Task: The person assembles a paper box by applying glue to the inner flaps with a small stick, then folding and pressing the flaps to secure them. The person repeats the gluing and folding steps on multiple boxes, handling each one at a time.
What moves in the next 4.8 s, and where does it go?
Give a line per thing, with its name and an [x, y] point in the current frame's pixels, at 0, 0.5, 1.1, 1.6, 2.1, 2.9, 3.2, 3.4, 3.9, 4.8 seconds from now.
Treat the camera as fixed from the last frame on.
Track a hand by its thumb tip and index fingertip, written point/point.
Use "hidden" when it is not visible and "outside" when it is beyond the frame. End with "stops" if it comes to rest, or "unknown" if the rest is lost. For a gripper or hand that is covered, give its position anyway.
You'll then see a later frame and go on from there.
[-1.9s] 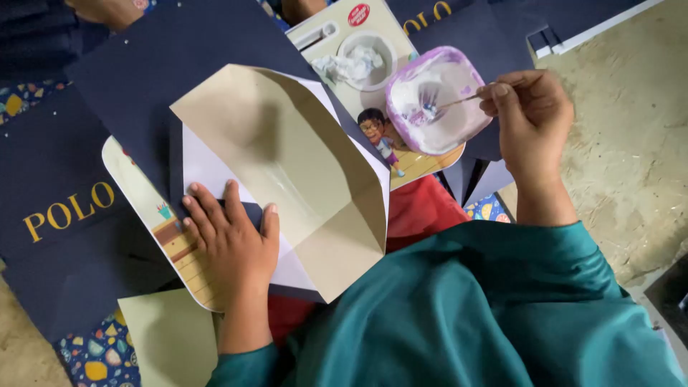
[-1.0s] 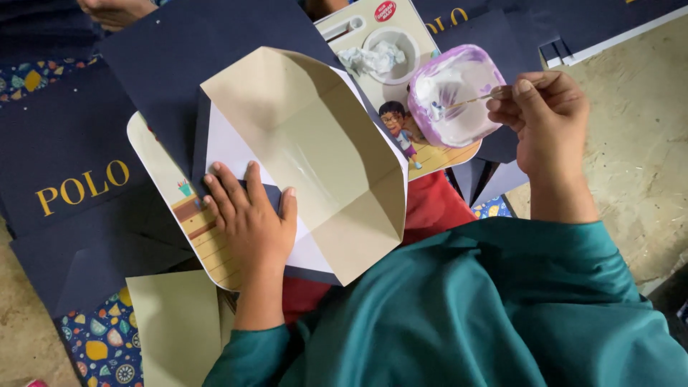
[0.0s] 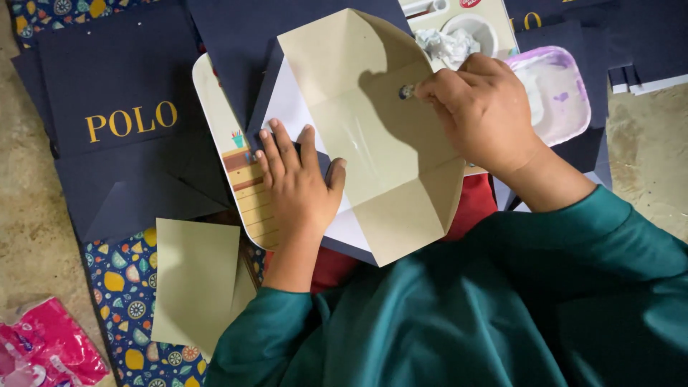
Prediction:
small wooden glue stick: [421, 89] [442, 142] [424, 97] [444, 127] [438, 137] [547, 117] [541, 131] stops
navy paper bag with beige and white flaps: [357, 114] [359, 113] [360, 115] [361, 114] [358, 115] [362, 120] [359, 122] [342, 124] [337, 121] [342, 123]
right hand: [438, 86]/[429, 93] [458, 123]/[449, 136] [431, 95]/[439, 108] [462, 115]/[463, 121] [447, 122]/[454, 136] [558, 133]/[561, 116] [485, 132]/[466, 111] [411, 119]/[399, 91] [366, 151]/[369, 97] [363, 158]/[372, 95]

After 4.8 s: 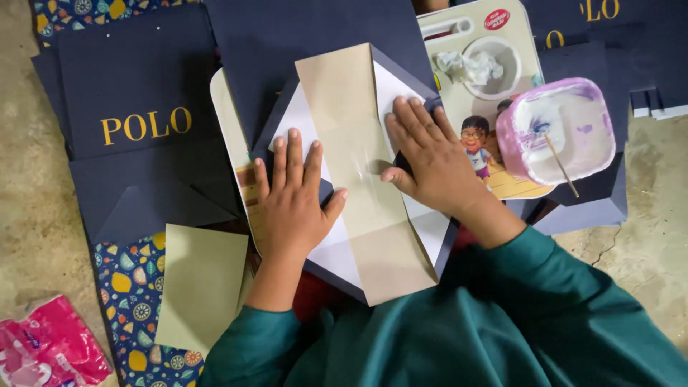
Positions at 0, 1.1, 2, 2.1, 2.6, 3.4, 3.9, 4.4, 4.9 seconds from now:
small wooden glue stick: [559, 161] [559, 161] [559, 161] [559, 161] [559, 161] [553, 169] [445, 121] [421, 108] [429, 113]
navy paper bag with beige and white flaps: [357, 145] [350, 146] [355, 143] [357, 144] [362, 155] [365, 150] [359, 157] stops
left hand: [345, 191]/[316, 143] [326, 169]/[309, 126] [330, 164]/[311, 123] [330, 165]/[313, 123] [340, 177]/[347, 138] [400, 193]/[407, 132] [396, 201]/[396, 131] [396, 201]/[397, 131] [397, 196]/[397, 133]
right hand: [377, 182]/[388, 117] [373, 133]/[376, 91] [388, 155]/[382, 118] [389, 177]/[393, 128] [578, 220]/[609, 165] [589, 182]/[582, 187] [471, 144]/[464, 137] [438, 127]/[429, 125] [472, 132]/[446, 127]

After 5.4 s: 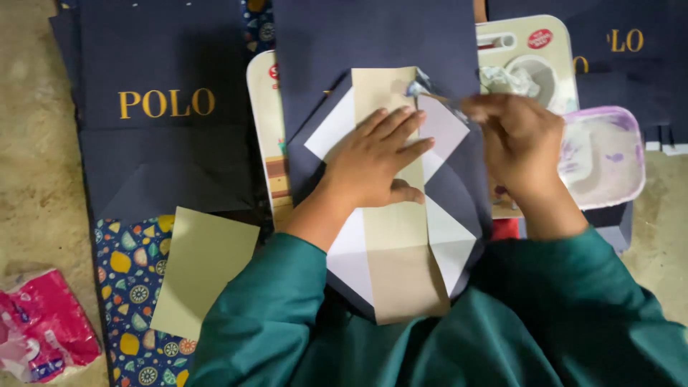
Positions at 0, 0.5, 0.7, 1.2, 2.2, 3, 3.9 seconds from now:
small wooden glue stick: [443, 99] [382, 75] [378, 71] [400, 72] [384, 70] [495, 129] [439, 77]
right hand: [484, 109]/[471, 111] [409, 62]/[400, 70] [393, 58]/[385, 57] [431, 61]/[410, 53] [430, 66]/[398, 58] [529, 133]/[519, 126] [480, 75]/[460, 72]

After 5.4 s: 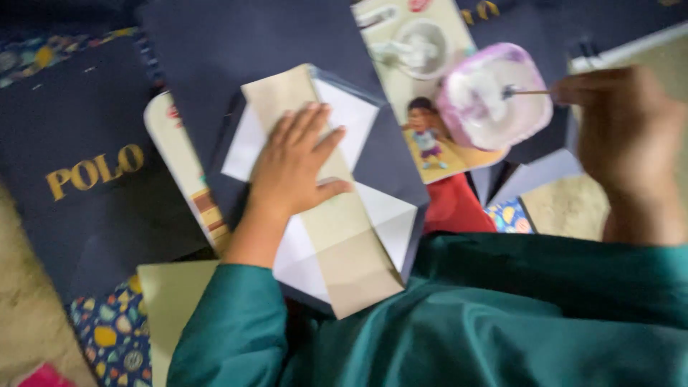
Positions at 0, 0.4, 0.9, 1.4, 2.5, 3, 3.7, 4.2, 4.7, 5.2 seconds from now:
small wooden glue stick: [534, 91] [498, 97] [433, 87] [218, 139] [236, 117] [226, 130] [244, 78] [267, 47] [529, 86] [498, 104]
navy paper bag with beige and white flaps: [310, 163] [314, 159] [317, 157] [313, 160] [308, 160] [307, 158] [305, 161] [302, 146] [281, 104] [289, 108]
left hand: [353, 187]/[344, 128] [355, 176]/[343, 123] [344, 160]/[316, 119] [331, 191]/[302, 157] [329, 191]/[303, 152] [328, 191]/[301, 156] [328, 193]/[300, 153] [323, 176]/[293, 138] [320, 149]/[299, 108] [377, 180]/[380, 155]
right hand: [589, 78]/[565, 92] [522, 90]/[514, 95] [493, 71]/[499, 70] [230, 124]/[231, 127] [253, 115]/[247, 115] [245, 135]/[243, 135] [273, 71]/[261, 75] [292, 29]/[302, 39] [573, 82]/[585, 82] [537, 99]/[543, 102]

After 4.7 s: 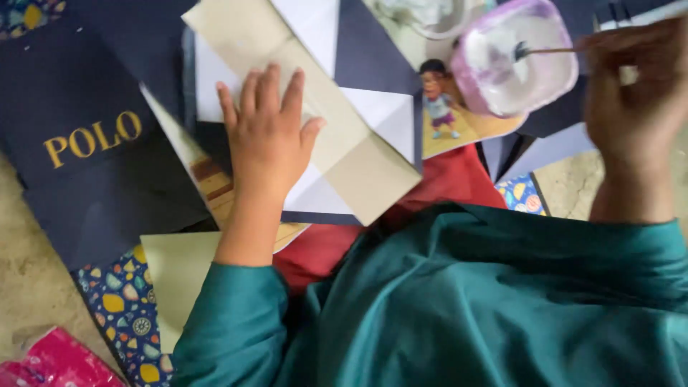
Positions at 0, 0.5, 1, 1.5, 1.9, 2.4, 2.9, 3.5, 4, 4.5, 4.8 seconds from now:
small wooden glue stick: [552, 51] [516, 70] [432, 100] [499, 129] [519, 66] [485, 89] [436, 105] [434, 97] [547, 76] [523, 65] [426, 135]
navy paper bag with beige and white flaps: [277, 70] [287, 74] [281, 78] [284, 80] [290, 77] [289, 79] [285, 80] [283, 77] [272, 81] [248, 69] [246, 69]
left hand: [320, 121]/[297, 74] [380, 155]/[384, 128] [377, 155]/[382, 130] [378, 156]/[381, 128] [377, 155]/[384, 128] [379, 156]/[382, 129] [378, 153]/[381, 127] [375, 151]/[380, 128] [371, 150]/[373, 122] [357, 114]/[355, 87] [357, 115]/[354, 87]
right hand: [601, 46]/[616, 45] [559, 64]/[566, 67] [457, 102]/[449, 103] [547, 131]/[543, 144] [547, 61]/[544, 64] [518, 78]/[524, 85] [456, 105]/[447, 112] [453, 88]/[448, 97] [614, 73]/[601, 76] [555, 52]/[543, 57] [445, 131]/[448, 137]

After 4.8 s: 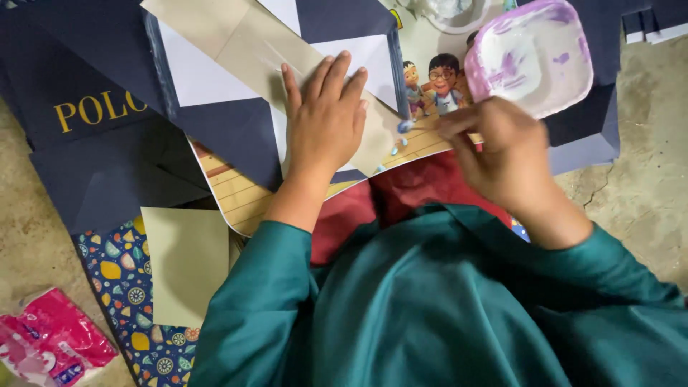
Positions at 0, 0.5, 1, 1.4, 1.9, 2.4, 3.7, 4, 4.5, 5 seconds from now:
small wooden glue stick: [430, 128] [408, 123] [394, 168] [545, 52] [542, 61] [330, 179] [293, 197] [351, 190] [580, 89] [551, 87]
navy paper bag with beige and white flaps: [254, 45] [252, 49] [252, 43] [255, 44] [254, 44] [247, 52] [249, 53] [253, 55] [288, 78] [315, 115]
left hand: [363, 103]/[363, 74] [362, 103]/[362, 72] [363, 101]/[361, 69] [362, 95]/[361, 75] [284, 158]/[280, 142] [266, 166]/[273, 149] [254, 172]/[272, 150] [259, 169]/[273, 151] [268, 193]/[288, 176] [261, 189]/[275, 173]
right hand: [450, 126]/[452, 132] [439, 118]/[436, 123] [420, 175]/[412, 179] [594, 53]/[578, 57] [588, 53]/[570, 58] [345, 178]/[348, 185] [322, 222]/[318, 215] [385, 221]/[374, 211] [618, 98]/[623, 99] [588, 91]/[575, 98]

